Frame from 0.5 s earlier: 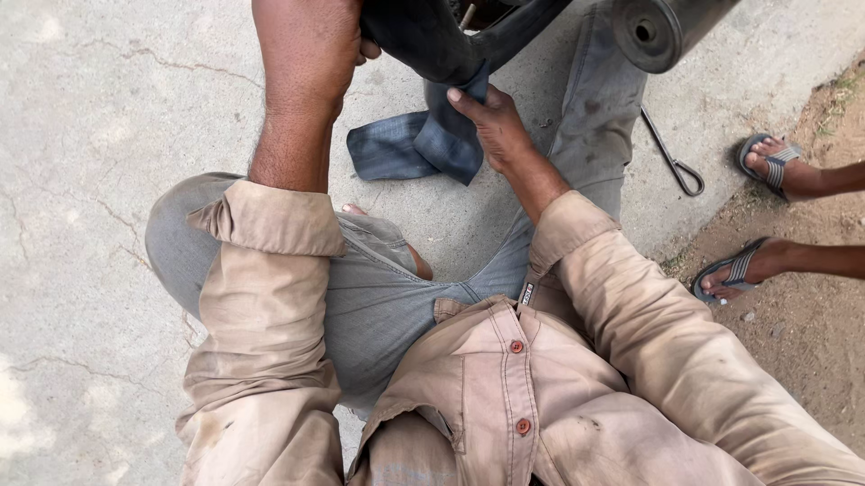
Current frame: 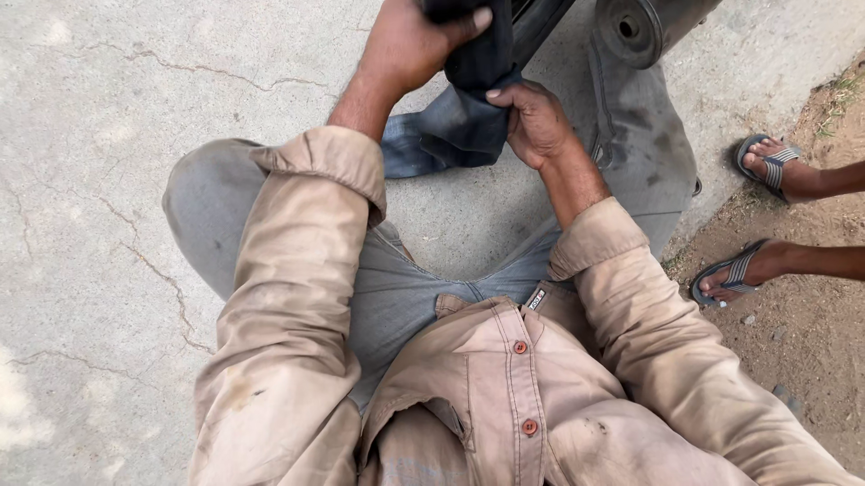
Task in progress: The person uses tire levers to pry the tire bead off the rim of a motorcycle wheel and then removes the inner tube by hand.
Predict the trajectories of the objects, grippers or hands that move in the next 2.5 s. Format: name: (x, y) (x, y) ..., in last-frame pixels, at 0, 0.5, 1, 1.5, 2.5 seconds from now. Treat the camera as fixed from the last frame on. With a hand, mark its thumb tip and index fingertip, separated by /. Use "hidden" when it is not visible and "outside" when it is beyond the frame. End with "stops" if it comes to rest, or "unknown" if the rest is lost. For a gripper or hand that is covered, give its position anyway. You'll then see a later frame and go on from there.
dark rubber inner tube: (470, 101) (480, 103) (524, 93) (468, 103) (486, 82)
left hand: (485, 23)/(468, 22) outside/(463, 5) (523, 1)/(487, 41) (363, 82)/(334, 48) outside
right hand: (496, 96)/(479, 84) (482, 128)/(475, 118) (569, 152)/(574, 163) (544, 85)/(562, 68) outside

